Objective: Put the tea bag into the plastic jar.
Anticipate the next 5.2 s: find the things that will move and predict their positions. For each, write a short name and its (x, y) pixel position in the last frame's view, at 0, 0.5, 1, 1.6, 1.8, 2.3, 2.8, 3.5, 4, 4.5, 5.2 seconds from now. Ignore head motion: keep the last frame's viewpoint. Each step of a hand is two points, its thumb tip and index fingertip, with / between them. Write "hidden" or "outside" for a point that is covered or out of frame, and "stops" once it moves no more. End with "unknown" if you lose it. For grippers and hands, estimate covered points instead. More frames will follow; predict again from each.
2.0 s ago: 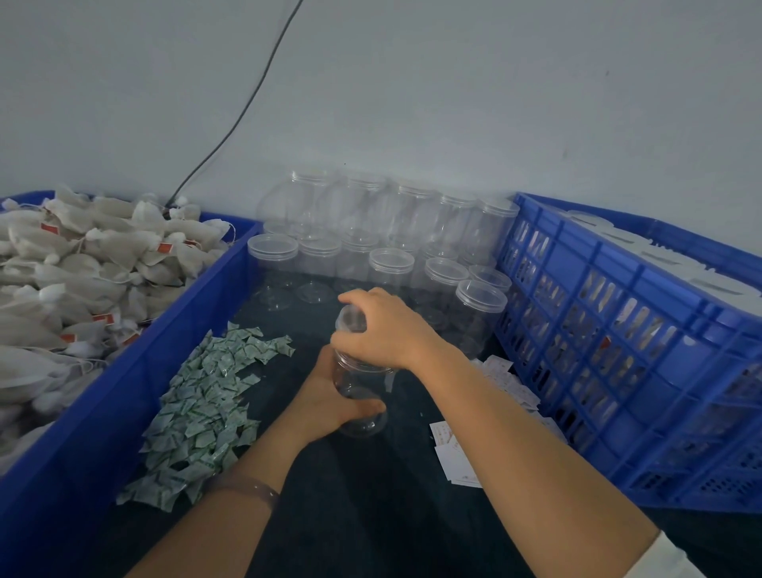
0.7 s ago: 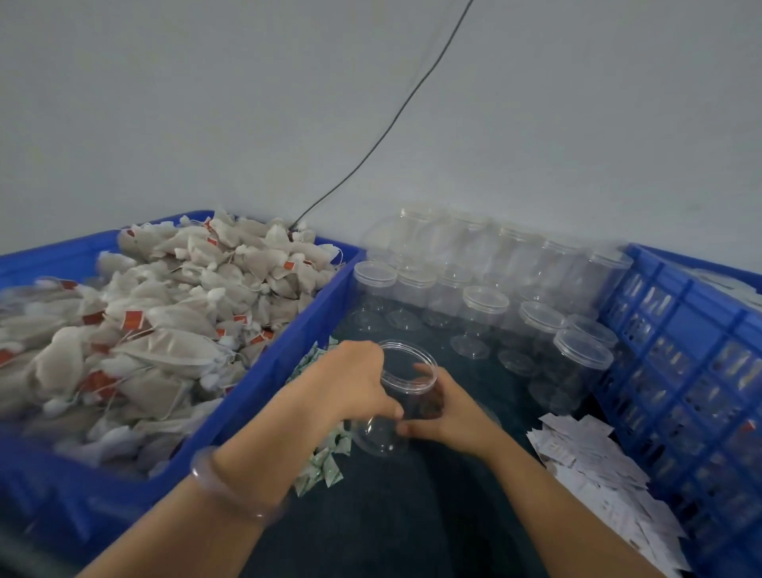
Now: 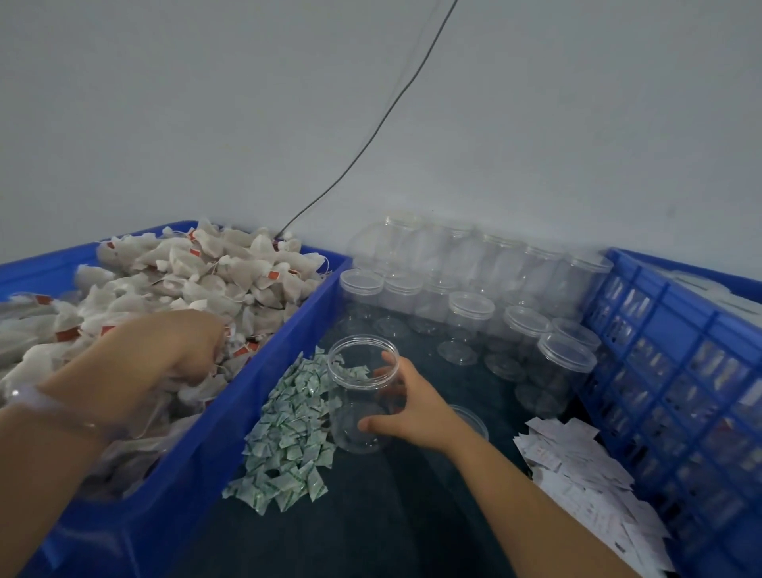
clear plastic jar: (362, 397) (362, 394) (354, 394) (338, 390) (334, 392) (327, 392) stops
white tea bag: hidden hidden hidden (220, 352) (235, 332) (233, 358) (328, 344) (322, 420) stops
white tea bag: hidden hidden hidden hidden hidden hidden hidden (228, 366) (309, 284) (324, 397) (324, 398)
left hand: (196, 370)/(207, 362) (197, 354)/(205, 347) (193, 314)/(210, 317) (213, 347)/(226, 326) (221, 312)/(241, 310) (225, 354)/(243, 351) (323, 323)/(340, 330) (218, 374)/(240, 361) (303, 257)/(307, 258) (303, 318)/(311, 314) (209, 342)/(244, 344)
right hand: (357, 425)/(376, 350) (354, 420)/(379, 349) (343, 421)/(369, 354) (331, 418)/(354, 347) (326, 420)/(350, 348) (322, 426)/(343, 356) (318, 424)/(339, 357) (322, 425)/(336, 362) (320, 423)/(337, 367) (316, 425)/(334, 363) (317, 424)/(338, 358)

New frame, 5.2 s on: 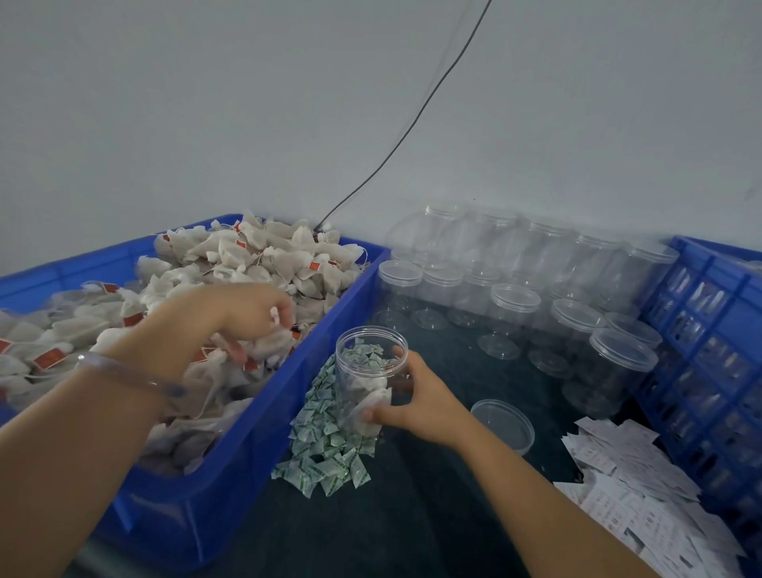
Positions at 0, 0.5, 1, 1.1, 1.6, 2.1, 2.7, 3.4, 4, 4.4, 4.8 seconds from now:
clear plastic jar: (370, 384) (369, 386) (367, 381) (368, 383) (369, 383) (371, 385) (368, 384) (371, 381) (368, 374) (377, 380) (423, 381)
white tea bag: (369, 411) (369, 409) (369, 409) (369, 411) (370, 411) (372, 413) (368, 414) (368, 412) (363, 404) (367, 411) (411, 414)
white tea bag: (273, 338) (366, 365) (359, 360) (358, 360) (360, 361) (357, 365) (354, 364) (358, 362) (355, 353) hidden hidden
white tea bag: hidden hidden hidden hidden (322, 289) (381, 361) (386, 360) (392, 360) (391, 353) hidden hidden
white tea bag: hidden hidden hidden hidden hidden hidden hidden (255, 294) (352, 293) (386, 362) (430, 360)
left hand: (257, 330)/(290, 332) (385, 352)/(392, 346) (260, 354)/(253, 337) (252, 351)/(250, 337) (318, 292)/(326, 287) (393, 347)/(400, 310) (365, 300)/(376, 302) (268, 315)/(261, 315) (348, 266)/(356, 277) (383, 356)/(381, 359) (393, 311)/(396, 310)
right hand: (361, 413)/(380, 348) (361, 416)/(376, 352) (358, 416)/(378, 351) (359, 418)/(378, 353) (361, 415)/(379, 352) (361, 415)/(378, 351) (360, 417)/(379, 357) (360, 422)/(380, 349) (355, 409)/(377, 343) (360, 417)/(383, 354) (407, 415)/(434, 356)

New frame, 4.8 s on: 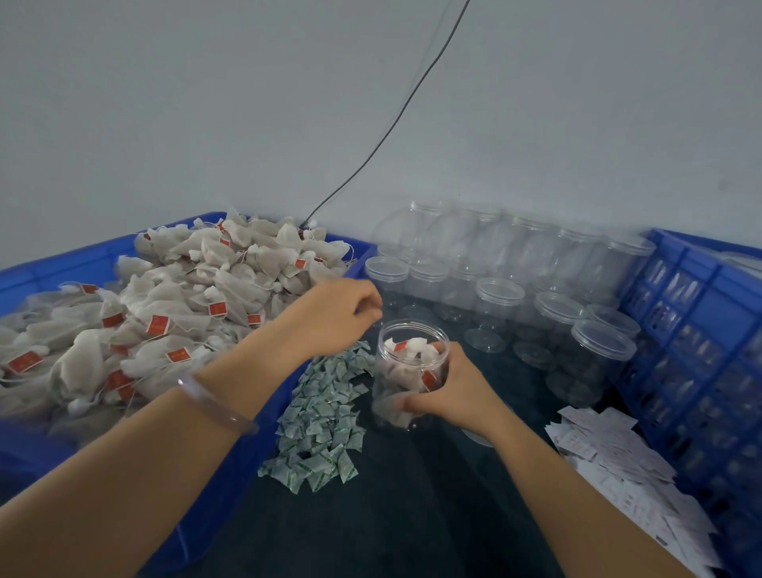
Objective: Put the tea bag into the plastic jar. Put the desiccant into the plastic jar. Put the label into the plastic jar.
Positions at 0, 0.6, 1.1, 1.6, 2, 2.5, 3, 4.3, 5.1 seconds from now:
clear plastic jar: (408, 375) (437, 406) (437, 408) (439, 411) (443, 411) (445, 409) (460, 411) stops
white tea bag: (396, 408) (424, 440) (424, 441) (425, 441) hidden hidden hidden hidden hidden
white tea bag: (416, 354) (447, 385) (446, 387) (453, 390) (460, 392) (437, 395) (452, 397) stops
green desiccant packet: hidden hidden (424, 354) (458, 375) hidden hidden hidden hidden hidden
white paper label: hidden hidden hidden hidden hidden hidden hidden (568, 439) (469, 362)
left hand: (378, 306)/(381, 305) (347, 412)/(341, 412) (424, 350)/(430, 340) (455, 363)/(458, 366) (460, 370)/(455, 377) (412, 349)/(435, 347) (419, 349)/(461, 367) stops
right hand: (392, 409)/(419, 350) (424, 437)/(453, 381) (424, 438)/(454, 380) (427, 438)/(455, 380) (426, 442)/(451, 380) (429, 444)/(453, 379) (441, 449)/(464, 391) (573, 433)/(572, 441) (473, 345)/(479, 345)

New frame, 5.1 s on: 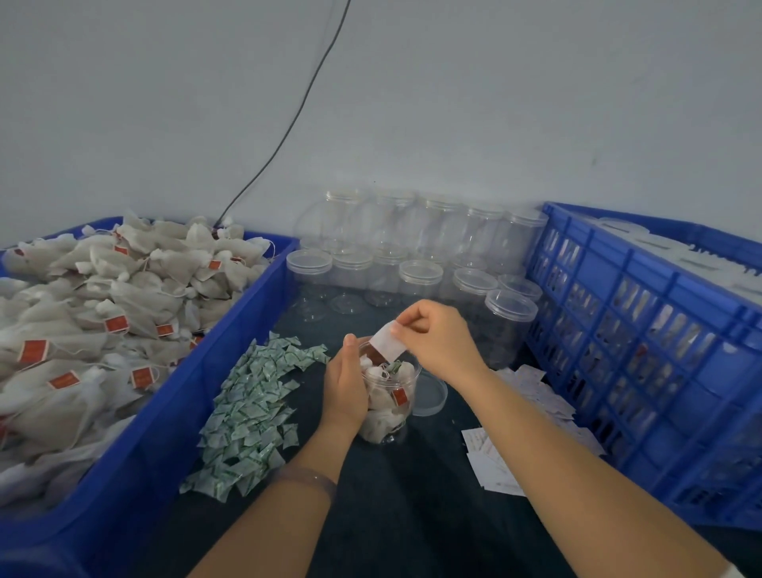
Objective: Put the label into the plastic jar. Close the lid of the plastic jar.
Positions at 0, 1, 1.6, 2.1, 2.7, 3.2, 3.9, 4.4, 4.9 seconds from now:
clear plastic lid: (425, 393) (430, 372) (381, 352) (381, 360) stops
left hand: (346, 336)/(383, 352) (344, 336)/(382, 352) (343, 343)/(380, 350) (345, 344)/(377, 354) (342, 345)/(378, 358) (344, 346)/(374, 364) (340, 344)/(374, 368) (358, 342)/(378, 360) (341, 346)/(376, 361)
right hand: (391, 326)/(395, 325) (411, 338)/(407, 330) (355, 365)/(343, 336) (358, 376)/(339, 344) (355, 369)/(341, 336) (363, 382)/(355, 330) (355, 370)/(361, 333) (339, 395)/(357, 342) (364, 392)/(355, 356)

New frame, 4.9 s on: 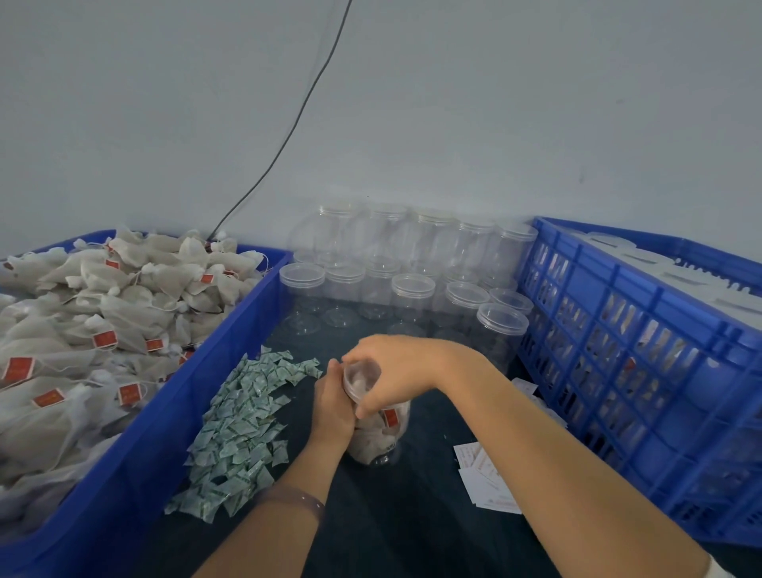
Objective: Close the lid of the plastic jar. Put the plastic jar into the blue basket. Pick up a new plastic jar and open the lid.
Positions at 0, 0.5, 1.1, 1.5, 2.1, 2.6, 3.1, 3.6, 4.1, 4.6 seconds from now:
clear plastic jar: (377, 415) (377, 415) (394, 353) (513, 270) (678, 184) (688, 226) (690, 229) (683, 231) stops
clear plastic lid: (373, 378) (375, 377) (389, 315) (517, 219) (696, 137) (705, 189) stops
left hand: (332, 361)/(367, 376) (335, 355)/(378, 369) (343, 307)/(372, 317) (452, 195)/(495, 221) (627, 187)/(642, 179) (662, 209)/(689, 224) (650, 223)/(655, 227) (626, 221)/(619, 227) (471, 275)/(467, 265) (489, 332)/(499, 311)
right hand: (354, 408)/(346, 371) (347, 404)/(348, 349) (376, 364)/(408, 284) (486, 267)/(526, 219) (639, 160)/(707, 138) (655, 208)/(714, 200) (653, 216)/(717, 214) (653, 193)/outside (492, 268)/(513, 237) (496, 334)/(502, 317)

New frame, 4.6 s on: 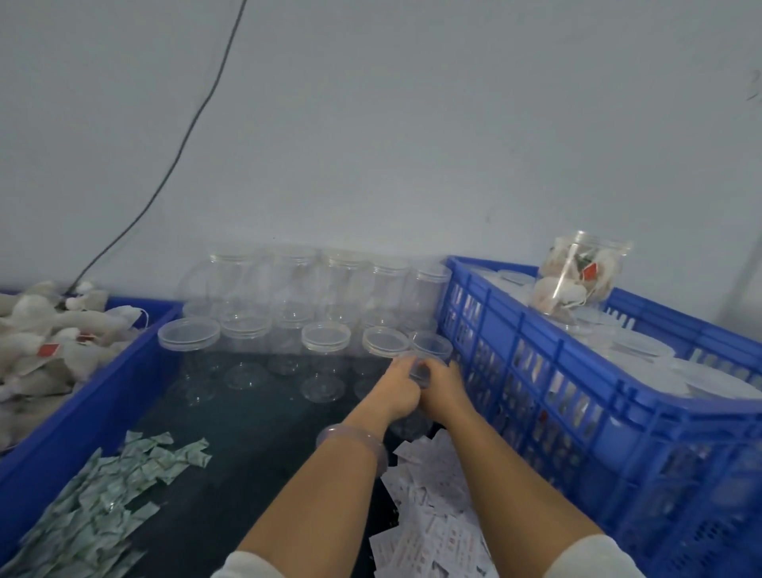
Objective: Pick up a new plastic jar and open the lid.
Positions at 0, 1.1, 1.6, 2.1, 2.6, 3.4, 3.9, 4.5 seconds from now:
clear plastic jar: (413, 403) (301, 466) (243, 544) (240, 556) (239, 558) (235, 555) (228, 553) (86, 496)
clear plastic lid: (418, 368) (313, 400) (248, 467) (252, 476) (245, 484) (251, 466) (314, 500) (266, 558)
left hand: (406, 387)/(417, 360) (342, 460)/(304, 403) (277, 521)/(263, 457) (285, 546)/(267, 463) (285, 542)/(261, 453) (284, 545)/(259, 457) (273, 564)/(249, 465) (62, 338)/(114, 358)
right hand: (415, 386)/(421, 365) (269, 405)/(317, 374) (224, 480)/(218, 433) (190, 504)/(256, 430) (208, 514)/(223, 425) (219, 480)/(220, 405) (319, 537)/(328, 451) (102, 513)/(154, 402)

